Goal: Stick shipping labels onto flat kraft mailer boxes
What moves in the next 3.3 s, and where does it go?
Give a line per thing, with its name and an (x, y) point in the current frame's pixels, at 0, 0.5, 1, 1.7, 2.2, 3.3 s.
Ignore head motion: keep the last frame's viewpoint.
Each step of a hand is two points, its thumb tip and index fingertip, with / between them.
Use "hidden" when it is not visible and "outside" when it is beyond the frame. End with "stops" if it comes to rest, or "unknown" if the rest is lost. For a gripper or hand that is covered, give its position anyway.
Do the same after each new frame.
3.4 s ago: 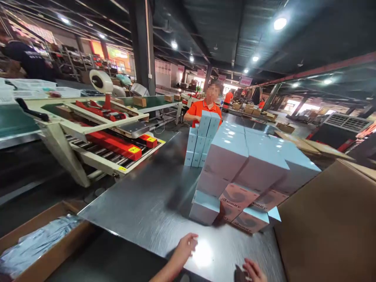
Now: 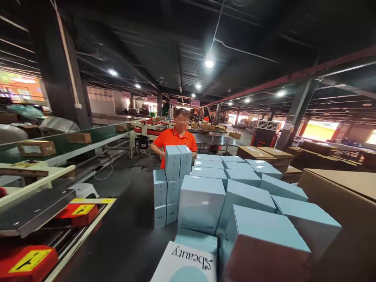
light blue product box: (185, 265) (185, 265) outside (152, 230) (157, 224) (160, 226)

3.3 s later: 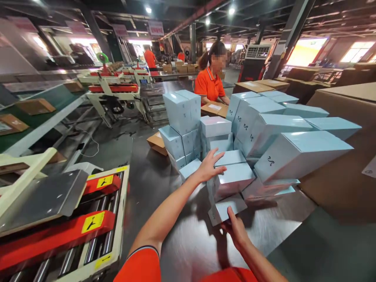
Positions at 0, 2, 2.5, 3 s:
row of light blue product boxes: (273, 137) (160, 200) (183, 190) (183, 190)
left hand: (227, 166)/(224, 152) (109, 164)/(121, 164) (146, 169)/(149, 167) (108, 118)/(132, 113)
right hand: (227, 204)/(225, 213) (162, 241)/(165, 223) unknown

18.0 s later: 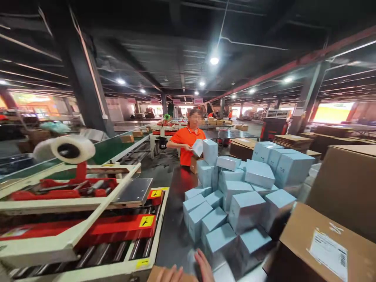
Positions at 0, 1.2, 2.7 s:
kraft mailer box with shipping label: hidden (144, 242) (164, 263)

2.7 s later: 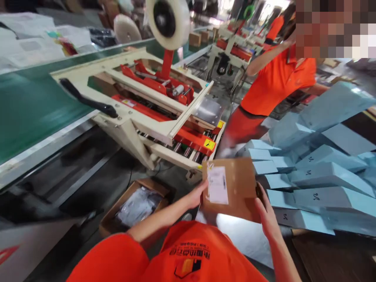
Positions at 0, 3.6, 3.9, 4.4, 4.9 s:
kraft mailer box with shipping label: (231, 189) (248, 202) (239, 200) (239, 200) (236, 203)
light blue product box: hidden (256, 174) (261, 168) (261, 167) (257, 172)
left hand: (211, 176)/(216, 179) (244, 182)/(250, 183) (228, 172)/(231, 175) (225, 174)/(230, 175) (221, 171)/(223, 166)

